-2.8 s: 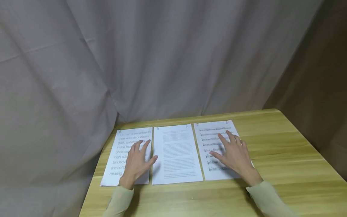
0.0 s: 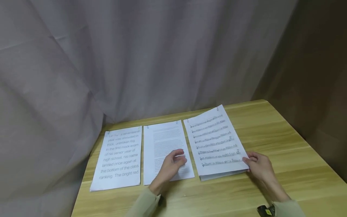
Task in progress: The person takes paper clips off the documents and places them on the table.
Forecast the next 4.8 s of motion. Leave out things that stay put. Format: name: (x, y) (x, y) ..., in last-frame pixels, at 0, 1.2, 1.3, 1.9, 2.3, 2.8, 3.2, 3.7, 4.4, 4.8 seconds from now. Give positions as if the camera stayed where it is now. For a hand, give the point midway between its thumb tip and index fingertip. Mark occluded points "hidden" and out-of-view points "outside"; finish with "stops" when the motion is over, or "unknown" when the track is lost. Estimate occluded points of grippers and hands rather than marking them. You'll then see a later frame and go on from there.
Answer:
sheet music pages: (215, 142) (203, 161) (201, 163) (202, 177) (200, 181) stops
red paper clip: (218, 109) (205, 120) (203, 124) (211, 134) (214, 140) (216, 140) (216, 140) (217, 139) (220, 139) (222, 139)
red paper clip: (188, 121) (170, 128) (169, 129) (171, 136) (173, 139) (176, 141) (175, 140) (176, 140) stops
left hand: (190, 154) (190, 152) (188, 154) (189, 165) (189, 170) (190, 172) (190, 173) (189, 174) (191, 174) (190, 177)
right hand: (249, 156) (241, 175) (239, 177) (229, 139) (220, 138) (219, 139) (219, 140) (220, 139) (223, 140) (226, 138)

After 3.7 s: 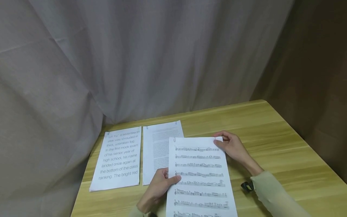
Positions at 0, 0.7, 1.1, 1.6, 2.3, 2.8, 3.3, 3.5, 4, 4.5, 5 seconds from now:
red paper clip: (215, 139) (218, 139) (221, 139) (229, 135) (235, 133) stops
right hand: (218, 139) (222, 140) (225, 138) (234, 134) (239, 134) (237, 134) (237, 134) (237, 134) (238, 134) (243, 127) (221, 128)

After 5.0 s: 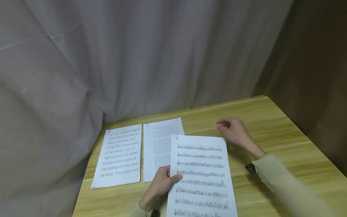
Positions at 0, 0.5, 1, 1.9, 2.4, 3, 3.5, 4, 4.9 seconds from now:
sheet music pages: (201, 179) (204, 181) (205, 184) (207, 184) (207, 184) (208, 184) (208, 185) (206, 182) (202, 178)
red paper clip: (177, 137) (180, 138) (184, 139) (184, 139) (184, 138) (186, 136) (191, 131) (208, 127) (237, 127)
left hand: (189, 172) (191, 174) (193, 176) (194, 176) (195, 176) (195, 177) (196, 177) (193, 176) (190, 174)
right hand: (222, 124) (197, 134) (189, 140) (189, 140) (189, 139) (190, 137) (195, 131) (211, 127) (240, 125)

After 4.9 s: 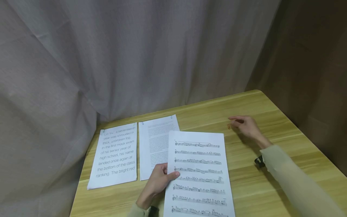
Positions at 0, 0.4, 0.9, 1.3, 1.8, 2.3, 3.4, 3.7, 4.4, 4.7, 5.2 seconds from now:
sheet music pages: (198, 174) (198, 173) (197, 172) (198, 172) (198, 170) (202, 157) (206, 140) (209, 137) stops
left hand: (186, 170) (186, 169) (186, 168) (186, 168) (186, 167) (189, 155) (196, 138) (197, 136) (192, 139) (192, 140) (175, 141)
right hand: (235, 120) (237, 123) (236, 124) (237, 124) (238, 121) (233, 145) (239, 155) (241, 151) stops

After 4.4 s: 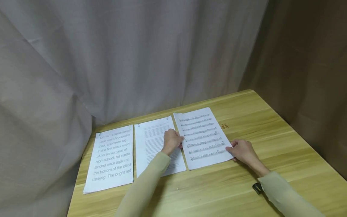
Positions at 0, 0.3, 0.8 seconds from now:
left hand: (188, 139) (188, 140) (171, 141)

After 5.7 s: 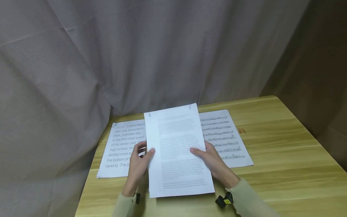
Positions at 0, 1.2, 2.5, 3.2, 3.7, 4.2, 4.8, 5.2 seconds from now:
small-print text document: (177, 149) (180, 163) (180, 169) (183, 170) (184, 170) (184, 169) (180, 169) (181, 169)
pale blue paper clip: (190, 107) (196, 121) (196, 129) (199, 129) (203, 129) (208, 125) (232, 122) (246, 123)
left hand: (157, 145) (169, 153) (168, 163) (170, 165) (171, 166) (172, 165) (169, 165) (168, 165)
right hand: (195, 145) (206, 131) (200, 129) (204, 130) (207, 129) (212, 124) (234, 122) (248, 123)

